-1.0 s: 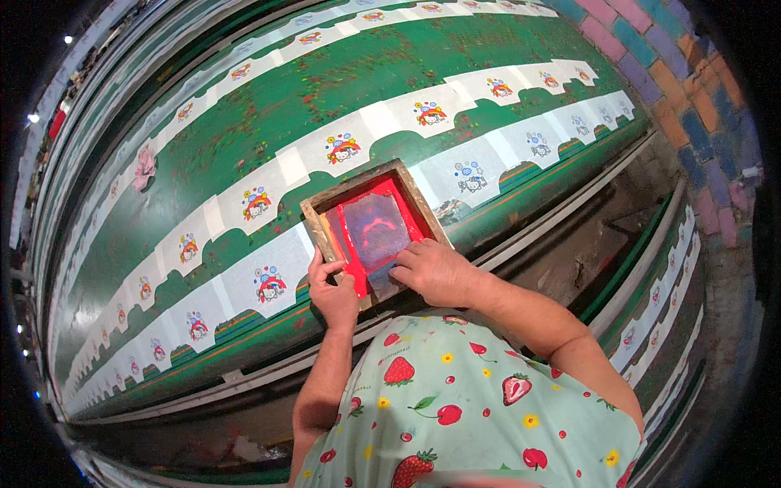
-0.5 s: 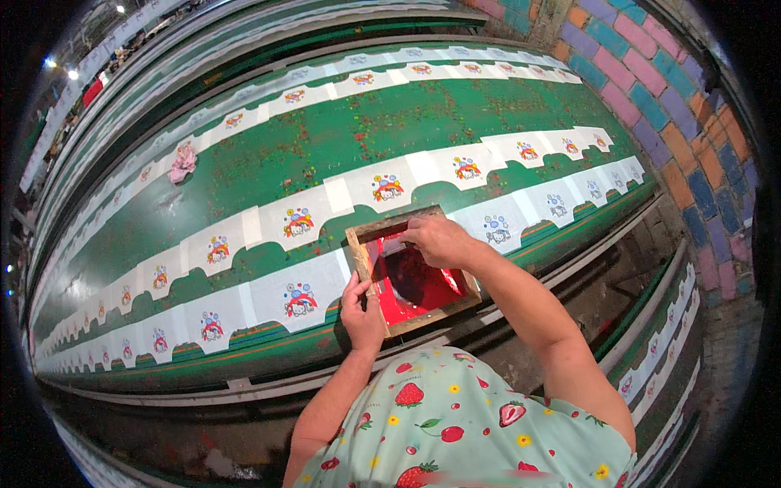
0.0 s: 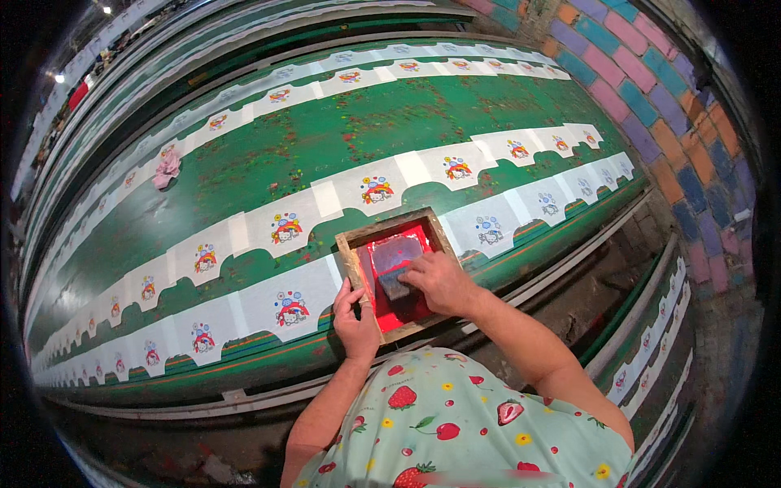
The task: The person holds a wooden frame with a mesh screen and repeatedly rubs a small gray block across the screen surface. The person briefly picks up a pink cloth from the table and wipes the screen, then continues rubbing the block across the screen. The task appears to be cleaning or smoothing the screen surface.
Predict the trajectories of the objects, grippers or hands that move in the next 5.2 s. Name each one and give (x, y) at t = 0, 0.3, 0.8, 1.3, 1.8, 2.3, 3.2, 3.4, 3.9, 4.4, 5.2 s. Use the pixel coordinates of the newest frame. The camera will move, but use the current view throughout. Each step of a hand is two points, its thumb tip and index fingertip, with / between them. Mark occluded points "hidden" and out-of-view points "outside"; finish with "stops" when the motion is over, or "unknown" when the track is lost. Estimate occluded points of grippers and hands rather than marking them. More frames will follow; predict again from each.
wooden screen frame with red mesh: (402, 273) (404, 274) (406, 270) (472, 241) (482, 237) (483, 237) (484, 242) (485, 242) (484, 241) (485, 240) (506, 225)
gray squeegee block: (398, 282) (411, 317) (422, 315) (489, 281) (497, 276) (497, 277) (480, 219) (477, 211) (501, 266) (504, 275) (524, 263)
left hand: (365, 302)/(362, 290) (368, 305)/(360, 288) (366, 309)/(364, 295) (435, 279)/(436, 267) (442, 277)/(441, 265) (437, 278)/(435, 266) (454, 267)/(452, 258) (457, 268)/(457, 259) (456, 272)/(458, 264) (456, 271)/(454, 258) (478, 263)/(479, 252)
right hand: (421, 287)/(405, 278) (432, 325)/(415, 312) (463, 309)/(463, 290) (525, 278)/(525, 260) (538, 273)/(537, 255) (541, 274)/(540, 259) (501, 221)/(492, 219) (496, 213)/(484, 208) (518, 273)/(508, 264) (519, 291)/(511, 276) (551, 257)/(550, 242)

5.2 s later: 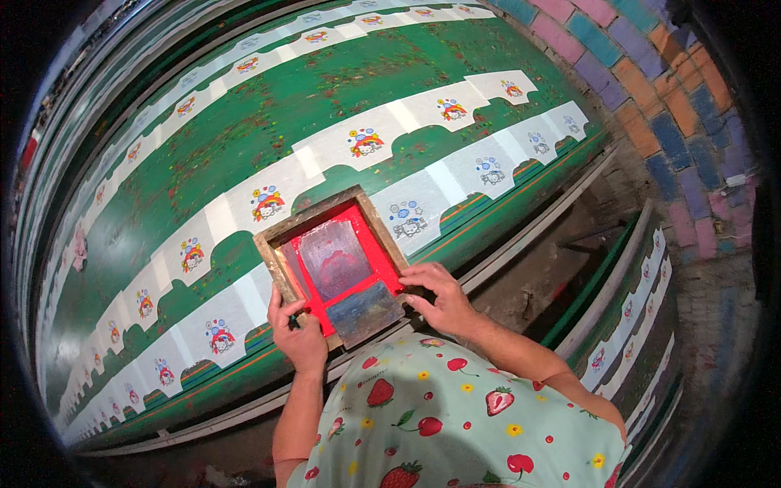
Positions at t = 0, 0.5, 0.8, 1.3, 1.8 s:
wooden screen frame with red mesh: (336, 266) (408, 224) (407, 226) (403, 227) (399, 232)
gray squeegee block: (365, 314) (435, 269) stops
left hand: (309, 315)/(303, 305) (375, 276)/(371, 264) (372, 277)/(367, 266) (368, 282)/(362, 270) (374, 281)/(370, 271)
right hand: (409, 300)/(404, 281) (479, 254)/(474, 235) (480, 258)/(476, 238) (480, 259)/(473, 242) (464, 278)/(453, 267)

